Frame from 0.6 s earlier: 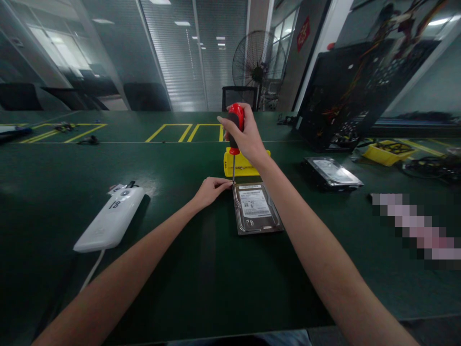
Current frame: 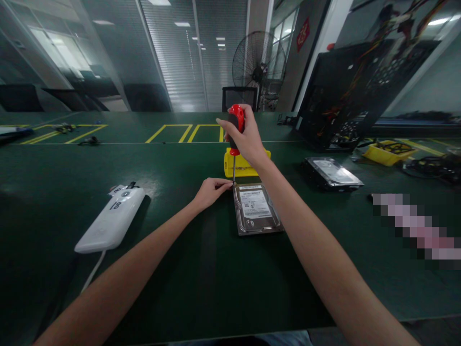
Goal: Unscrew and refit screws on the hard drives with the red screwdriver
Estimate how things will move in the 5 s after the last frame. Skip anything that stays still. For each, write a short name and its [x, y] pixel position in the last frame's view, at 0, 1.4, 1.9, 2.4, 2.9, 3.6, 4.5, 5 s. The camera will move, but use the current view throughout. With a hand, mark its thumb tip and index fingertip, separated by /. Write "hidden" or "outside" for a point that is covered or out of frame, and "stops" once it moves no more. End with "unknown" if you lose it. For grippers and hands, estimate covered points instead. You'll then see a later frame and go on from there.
left hand: [232, 185]/[235, 183] [236, 183]/[236, 184] [233, 181]/[235, 176] [233, 182]/[236, 179] [234, 181]/[237, 180] [225, 171]/[237, 182] stops

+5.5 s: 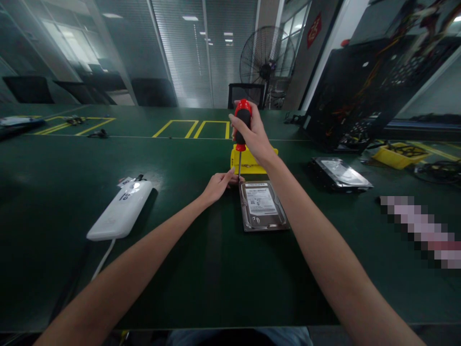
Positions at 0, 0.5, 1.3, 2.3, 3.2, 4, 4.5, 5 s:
left hand: [234, 168]/[244, 180] [235, 170]/[244, 179] [235, 170]/[244, 180] [235, 170]/[244, 179] [235, 171]/[244, 180] [238, 177]/[242, 176] [238, 179]/[241, 176] [245, 180]/[243, 178]
right hand: [232, 113]/[234, 100] [233, 113]/[234, 98] [232, 117]/[234, 99] [230, 118]/[234, 102] [239, 111]/[241, 103] [246, 107]/[244, 99] [237, 114]/[245, 99] [234, 115]/[244, 102]

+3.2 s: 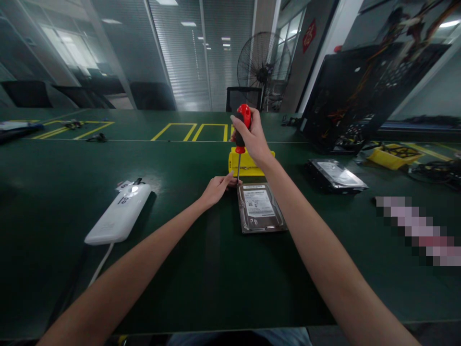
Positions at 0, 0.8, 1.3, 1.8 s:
left hand: [233, 173]/[241, 182] [235, 179]/[239, 178] [236, 181]/[239, 178] [243, 183]/[240, 180]

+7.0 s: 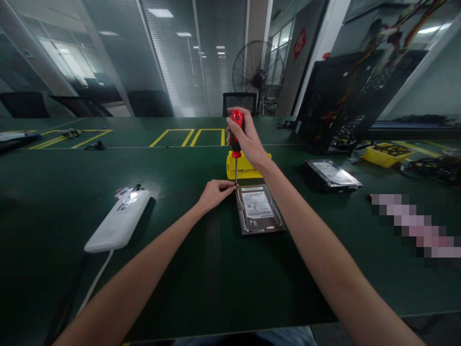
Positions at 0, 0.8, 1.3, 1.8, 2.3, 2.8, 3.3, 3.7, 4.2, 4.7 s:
left hand: [235, 188]/[238, 185] [240, 185]/[239, 186] [240, 184]/[239, 187] [240, 183]/[237, 186] [240, 185]/[238, 185] [237, 185]/[237, 185] [234, 181]/[238, 183] [228, 174]/[238, 186] [230, 175]/[238, 186] [231, 176]/[239, 186]

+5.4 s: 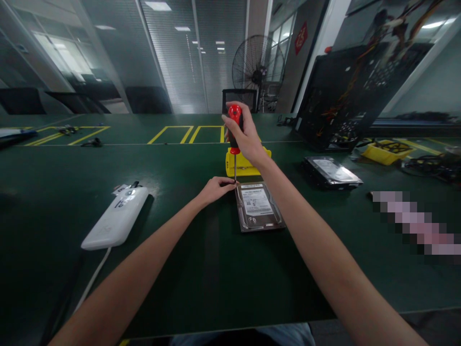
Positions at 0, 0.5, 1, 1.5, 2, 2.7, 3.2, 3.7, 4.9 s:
left hand: [235, 186]/[239, 184] [234, 185]/[239, 183] [239, 183]/[239, 184] [239, 182]/[239, 186] [238, 181]/[238, 183] [230, 174]/[237, 183] [231, 174]/[238, 183] [232, 175]/[238, 183] [239, 182]/[238, 183]
right hand: [226, 115]/[225, 102] [227, 118]/[235, 100] [228, 117]/[230, 103] [230, 115]/[228, 104] [227, 115]/[227, 106] [225, 118]/[231, 105] [229, 112]/[228, 108] [229, 116]/[235, 108] [233, 115]/[239, 106]

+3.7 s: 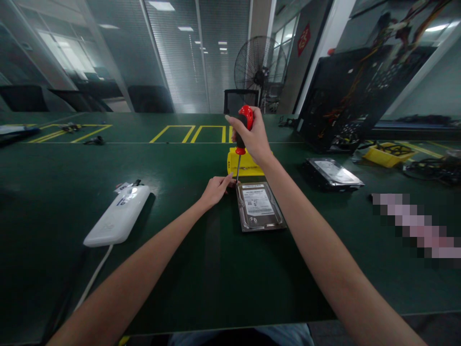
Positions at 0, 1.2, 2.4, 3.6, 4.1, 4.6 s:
left hand: [233, 175]/[239, 183] [241, 182]/[240, 183] [235, 184]/[239, 182] [234, 182]/[238, 180] [235, 183]/[240, 181] [241, 182]/[238, 183]

